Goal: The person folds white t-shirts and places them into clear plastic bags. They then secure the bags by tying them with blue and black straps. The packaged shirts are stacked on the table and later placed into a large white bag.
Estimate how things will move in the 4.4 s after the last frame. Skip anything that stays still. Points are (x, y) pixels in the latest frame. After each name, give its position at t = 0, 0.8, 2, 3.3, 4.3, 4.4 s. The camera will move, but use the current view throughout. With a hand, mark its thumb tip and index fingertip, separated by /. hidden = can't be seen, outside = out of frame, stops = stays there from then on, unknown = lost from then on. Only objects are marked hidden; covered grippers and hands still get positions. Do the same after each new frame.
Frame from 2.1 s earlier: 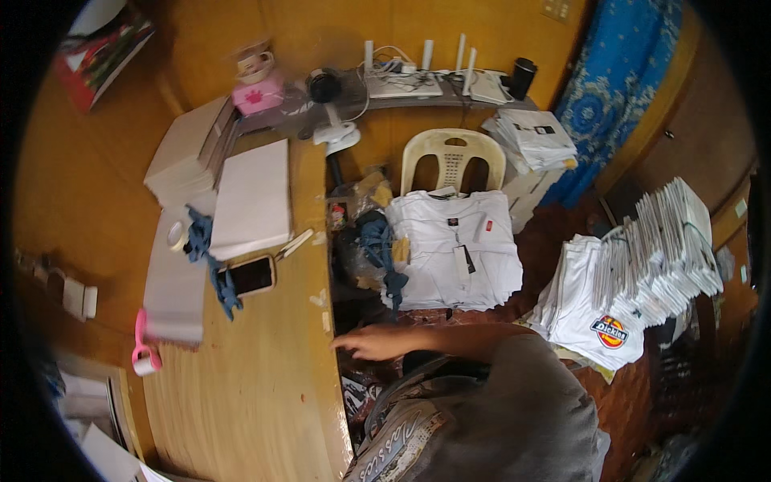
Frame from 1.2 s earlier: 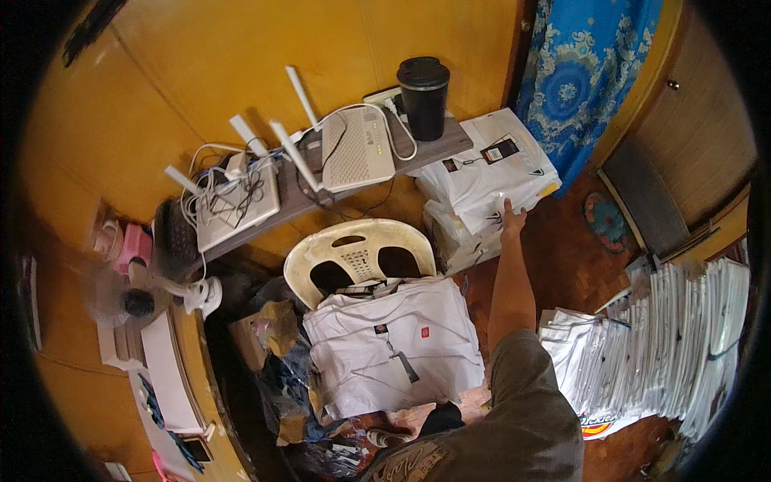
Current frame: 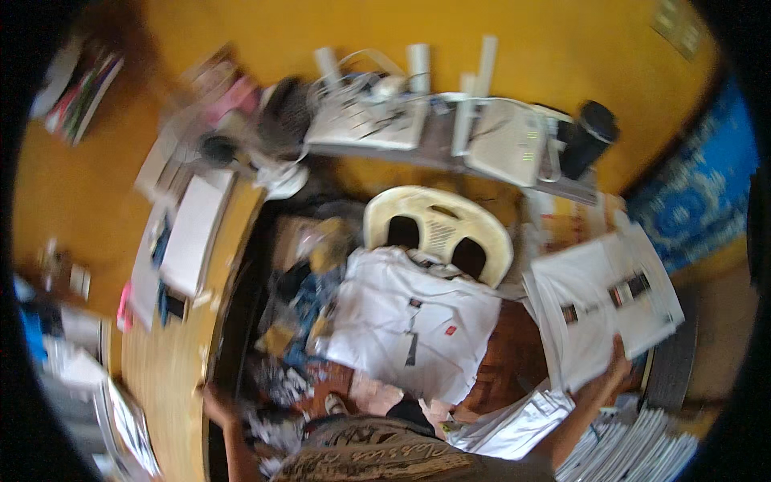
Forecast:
bagged white t-shirt: (605, 301) (200, 430) (184, 348) (181, 406) hidden hidden
bagged white t-shirt: hidden hidden (187, 427) (92, 403) (146, 415) (143, 425)
stack of bagged white t-shirts: (598, 308) (190, 441) (177, 436) (175, 465) stops
left hand: (220, 387)/(216, 380) (179, 431)/(205, 409) (183, 452)/(180, 451) (151, 470)/(149, 475) unknown
right hand: (615, 336)/(618, 332) (252, 470)/(259, 435) (179, 324)/(174, 309) (107, 305)/(107, 294) (171, 334)/(162, 322) (166, 347)/(155, 337)

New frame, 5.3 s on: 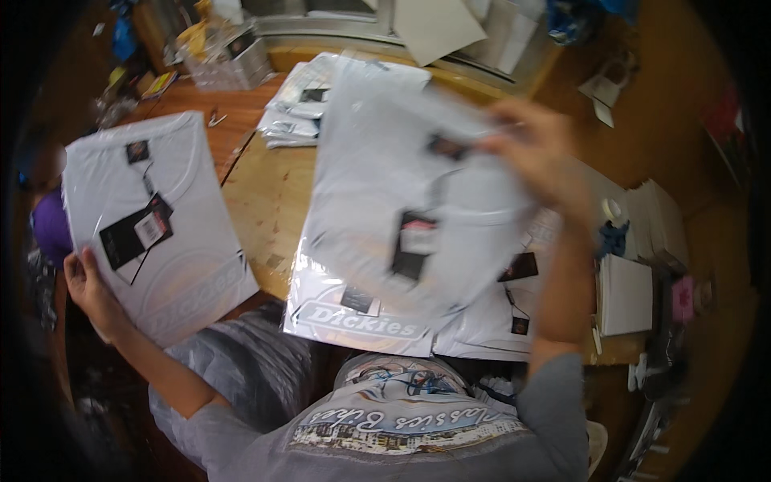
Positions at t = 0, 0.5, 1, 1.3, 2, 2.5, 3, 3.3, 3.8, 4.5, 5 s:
bagged white t-shirt: (159, 227) (170, 229) (296, 234) (365, 256) (345, 240) (345, 240) (345, 240) (345, 240) hidden hidden hidden
bagged white t-shirt: (416, 199) (581, 233) (508, 272) (512, 273) (494, 277) (494, 277) (494, 277) hidden hidden hidden hidden
left hand: (85, 250)/(86, 252) (100, 235)/(101, 244) (189, 209)/(186, 205) (301, 233)/(290, 223) (413, 260)/(404, 229) (449, 289)/(432, 253) (394, 447)/(375, 437) outside/(356, 481) outside outside outside
right hand: (486, 146)/(488, 121) (656, 168)/(653, 150) (549, 216)/(549, 195) (562, 264)/(578, 246) (572, 272)/(576, 259) (564, 276)/(565, 258) (572, 276)/(589, 256) (355, 466)/(337, 454) outside (199, 464)/(200, 463) unknown

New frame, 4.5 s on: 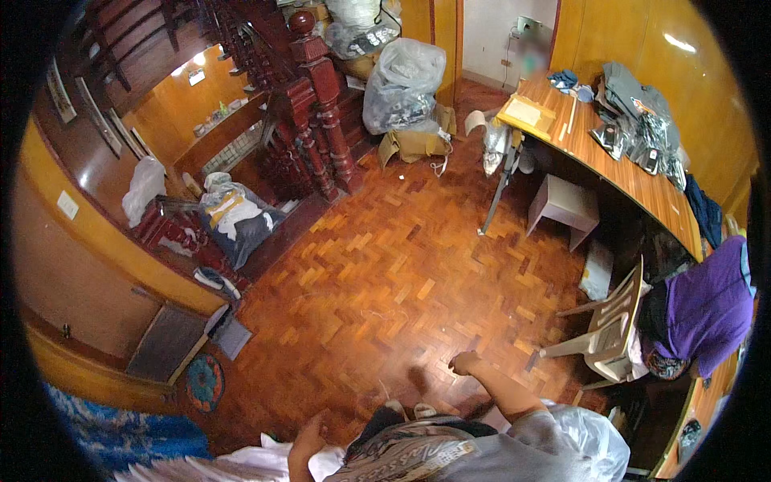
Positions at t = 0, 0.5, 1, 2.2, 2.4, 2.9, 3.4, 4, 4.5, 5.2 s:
dark green fabric strap: hidden hidden hidden hidden hidden hidden (403, 84) (383, 77) (403, 75) (429, 47)
left hand: (326, 428)/(326, 413) (357, 233)/(362, 224) (401, 121)/(404, 114) (402, 83)/(405, 80) (405, 96)/(407, 97) (404, 99)/(406, 99) (400, 91)/(402, 89) (373, 70)/(373, 74) (403, 72)/(409, 74) (429, 45)/(436, 47)
right hand: (453, 375)/(449, 370) (388, 226)/(381, 222) (407, 118)/(403, 117) (411, 99)/(407, 100) (415, 98)/(411, 100) (412, 108)/(413, 107) (407, 81)/(405, 81) (421, 99)/(423, 103) (409, 70)/(410, 68) (422, 74)/(424, 74)

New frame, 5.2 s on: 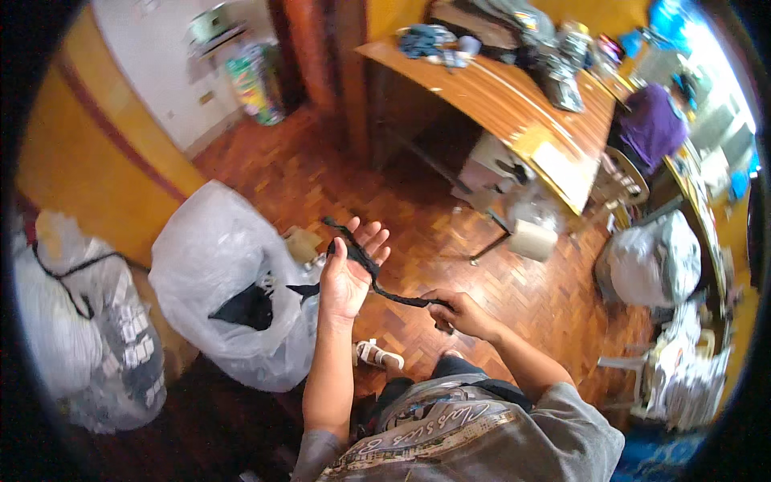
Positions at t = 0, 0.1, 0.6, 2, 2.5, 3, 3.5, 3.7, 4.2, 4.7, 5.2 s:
large translucent plastic bag: (235, 287) (235, 287) (235, 287) (235, 287) (228, 275) (239, 272) (238, 268) (237, 267) (238, 264) (236, 248) (315, 241)
dark green fabric strap: (343, 247) (383, 241) (482, 329) hidden hidden hidden hidden hidden hidden hidden hidden
black fabric strap: (404, 299) (435, 302) (583, 367) (372, 311) (332, 292) (350, 291) (345, 294) (348, 294) (348, 302) (342, 295) (420, 305)
navy blue fabric strap: hidden hidden hidden hidden hidden hidden hidden hidden (274, 304) (258, 296) (401, 300)
left hand: (332, 242)/(351, 224) (379, 234)/(399, 213) (476, 324)/(468, 329) (281, 323)/(278, 320) (290, 325)/(293, 321) (277, 307)/(280, 304) (266, 299)/(268, 296) (247, 316)/(246, 313) (287, 310)/(280, 311) (261, 295)/(265, 302) (382, 279)/(382, 285)
right hand: (435, 308)/(426, 301) (458, 309)/(449, 305) (588, 344)/(585, 340) (391, 325)/(388, 317) (313, 310)/(290, 307) (338, 316)/(333, 315) (333, 318)/(332, 317) (331, 320)/(330, 320) (335, 323)/(331, 320) (324, 320)/(313, 310) (426, 324)/(422, 324)

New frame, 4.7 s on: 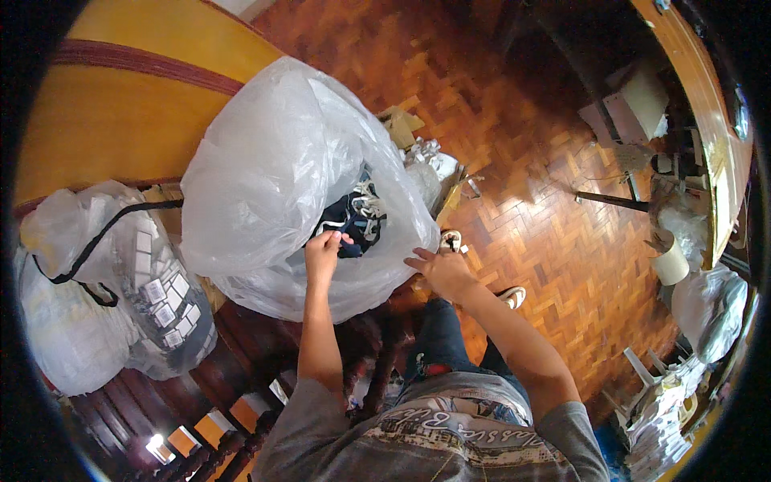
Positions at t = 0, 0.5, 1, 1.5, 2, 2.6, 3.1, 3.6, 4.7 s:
large translucent plastic bag: (307, 193) (531, 365) hidden hidden hidden hidden hidden hidden hidden
black fabric strap: (453, 245) (571, 350) (655, 411) (679, 409) (698, 410) hidden hidden hidden hidden
navy blue fabric strap: (335, 229) (590, 383) (663, 400) (695, 386) (699, 399) hidden hidden hidden hidden
left hand: (339, 229)/(345, 237) (568, 360)/(560, 357) (665, 383)/(680, 370) (707, 365)/(706, 365) (701, 405)/(699, 402) unknown
right hand: (424, 276)/(410, 259) (566, 373)/(559, 364) (652, 407)/(655, 400) (676, 416)/(677, 415) (697, 415)/(700, 413) unknown

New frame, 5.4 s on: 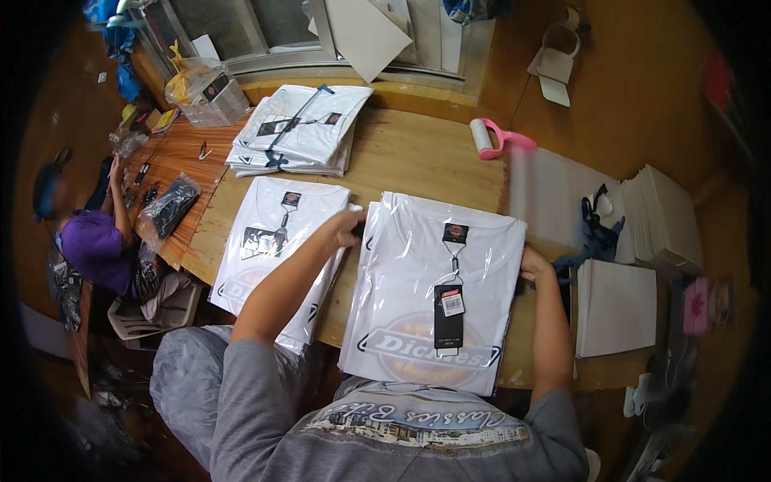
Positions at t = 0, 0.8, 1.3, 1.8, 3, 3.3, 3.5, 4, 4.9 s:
bagged white t-shirt: (436, 293) (442, 271) (488, 243) (419, 293) stops
black fabric strap: (359, 224) hidden hidden hidden (443, 239) (415, 287) (420, 289) (418, 289) (413, 290)
left hand: (377, 208)/(385, 212) (397, 261)/(378, 242) (390, 266)/(370, 234) (363, 281)/(348, 269) (431, 239)/(449, 236) (487, 328)/(492, 313) (480, 327)/(481, 314) (482, 319)/(479, 318) (464, 326)/(472, 323)
right hand: (503, 250)/(496, 249) (505, 300)/(518, 278) (518, 303)/(539, 287) (478, 318)/(483, 304) (491, 291)/(495, 289) (486, 317)/(488, 320) (493, 315)/(496, 316) (489, 334)/(490, 334) (492, 318)/(492, 316)

